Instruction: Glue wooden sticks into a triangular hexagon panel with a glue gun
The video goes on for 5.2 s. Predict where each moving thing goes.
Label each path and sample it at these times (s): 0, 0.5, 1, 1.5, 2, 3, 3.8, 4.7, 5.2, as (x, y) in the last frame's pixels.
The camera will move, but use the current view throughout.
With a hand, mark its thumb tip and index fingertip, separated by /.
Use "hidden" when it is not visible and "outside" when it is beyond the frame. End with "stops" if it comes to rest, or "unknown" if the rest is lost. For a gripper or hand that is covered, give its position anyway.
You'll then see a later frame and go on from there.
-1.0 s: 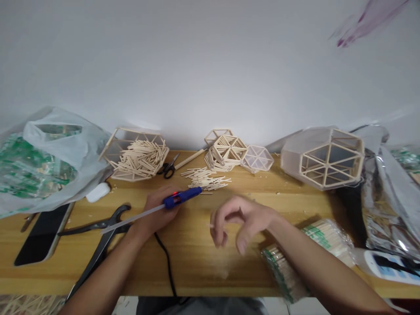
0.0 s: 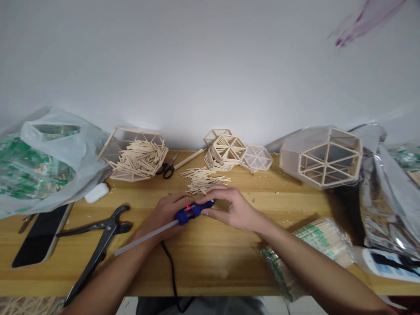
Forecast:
blue hot glue gun: (192, 211) (186, 206) (178, 199) (177, 194) (179, 194) (180, 196) (180, 195) (176, 196) (176, 197)
short wooden stick: (215, 200) (216, 191) (219, 190) (218, 186) (218, 187) (220, 189) (221, 189) (222, 191) (223, 192)
left hand: (185, 213)/(196, 205) (187, 208)/(193, 200) (185, 204)/(185, 199) (186, 202)/(183, 197) (186, 200)/(184, 200) (187, 201)/(186, 200) (187, 201)/(187, 200) (184, 207)/(185, 201) (183, 208)/(185, 201)
right hand: (200, 213)/(196, 205) (203, 204)/(203, 193) (208, 195)/(208, 193) (209, 192)/(211, 193) (211, 191)/(211, 191) (211, 191)/(211, 193) (213, 191)/(210, 193) (212, 195)/(210, 195) (212, 203)/(217, 195)

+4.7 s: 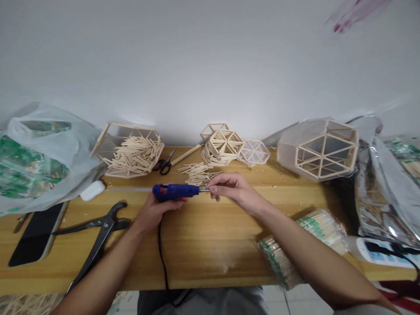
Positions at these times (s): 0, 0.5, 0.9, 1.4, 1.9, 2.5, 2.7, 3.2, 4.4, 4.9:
short wooden stick: (219, 186) (220, 187) (219, 186) (219, 184) (219, 183) (216, 179) (215, 178) (216, 174) (215, 183) (215, 190)
right hand: (209, 190)/(207, 190) (209, 197)/(214, 190) (209, 195)/(215, 192) (207, 194)/(214, 189) (206, 193)/(214, 189) (206, 198)/(217, 191) (206, 199)/(218, 193) (206, 195)/(217, 190) (207, 186)/(208, 189) (207, 193)/(208, 199)

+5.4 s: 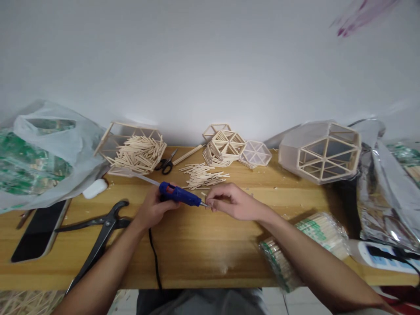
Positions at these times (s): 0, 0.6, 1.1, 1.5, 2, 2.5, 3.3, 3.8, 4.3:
blue hot glue gun: (177, 194) (180, 193) (175, 190) (171, 188) (174, 188) (180, 190) (172, 187) (178, 189) (178, 189)
short wooden stick: (217, 198) (215, 201) (216, 195) (217, 189) (218, 182) (219, 180) (220, 176) (219, 180) (218, 183)
left hand: (180, 203)/(178, 197) (179, 203)/(177, 200) (176, 198)/(174, 194) (174, 194)/(172, 194) (177, 194)/(175, 194) (181, 195)/(181, 195) (175, 194)/(172, 192) (179, 195)/(176, 194) (180, 196)/(178, 197)
right hand: (209, 203)/(208, 209) (210, 204)/(210, 211) (210, 195)/(212, 199) (213, 187)/(211, 197) (210, 184)/(212, 190) (209, 191)/(208, 193) (215, 178)/(217, 182) (210, 182)/(211, 183) (206, 192)/(209, 189)

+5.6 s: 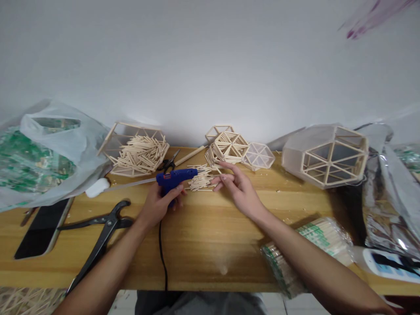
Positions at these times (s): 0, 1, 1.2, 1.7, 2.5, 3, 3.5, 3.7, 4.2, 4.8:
blue hot glue gun: (173, 180) (198, 178) (204, 183) (208, 188) (208, 188) (198, 186) (176, 179) (175, 178) (171, 178) (170, 177)
left hand: (185, 184)/(182, 188) (194, 200)/(192, 179) (195, 201)/(193, 186) (196, 203)/(199, 194) (194, 201)/(197, 193) (189, 198)/(191, 180) (182, 183)/(177, 194) (181, 182)/(181, 191) (179, 178)/(179, 191) (179, 177)/(178, 189)
right hand: (220, 174)/(217, 166) (216, 179)/(219, 168) (213, 182)/(213, 184) (205, 192)/(210, 198) (206, 195)/(208, 196) (207, 191)/(206, 195) (215, 183)/(216, 179) (215, 182)/(215, 182) (217, 184)/(212, 175) (214, 191)/(220, 187)

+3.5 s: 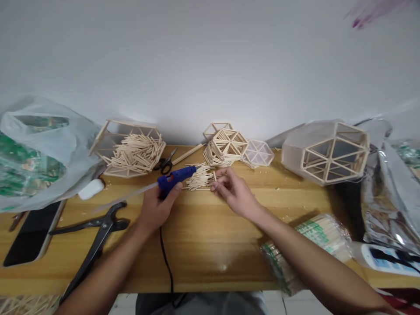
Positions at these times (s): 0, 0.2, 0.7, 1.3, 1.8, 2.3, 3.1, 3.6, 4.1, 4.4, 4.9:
short wooden stick: (215, 177) (213, 178) (215, 179) (220, 181) (227, 176) (217, 173) (212, 179) (214, 178) (214, 182) (213, 180) (211, 181)
right hand: (213, 183)/(215, 178) (214, 181)/(214, 182) (216, 183)/(211, 175) (212, 191)/(218, 187) (218, 177)/(226, 176) (215, 177)/(220, 169) (212, 183)/(211, 182) (216, 181)/(209, 175) (216, 184)/(206, 182) stops

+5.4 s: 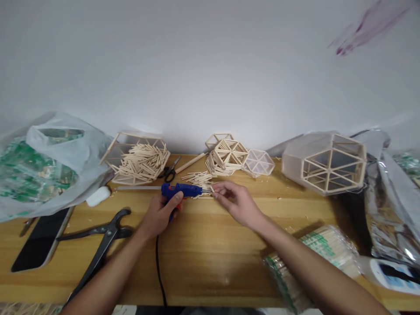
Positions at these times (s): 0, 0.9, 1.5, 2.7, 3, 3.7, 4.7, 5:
short wooden stick: (213, 190) (213, 190) (212, 191) (212, 192) (212, 192) (212, 191) (208, 214) (205, 251)
left hand: (182, 192)/(179, 209) (182, 191)/(179, 207) (182, 192)/(179, 210) (180, 192)/(178, 208) (179, 190)/(178, 206) (181, 190)/(182, 202) (174, 183)/(179, 203) (176, 183)/(180, 200)
right hand: (213, 193)/(211, 191) (213, 193)/(211, 193) (214, 193)/(212, 193) (212, 195)/(212, 196) (213, 195)/(212, 196) (212, 194)/(212, 195) (205, 224)/(210, 220) (209, 256)/(209, 259)

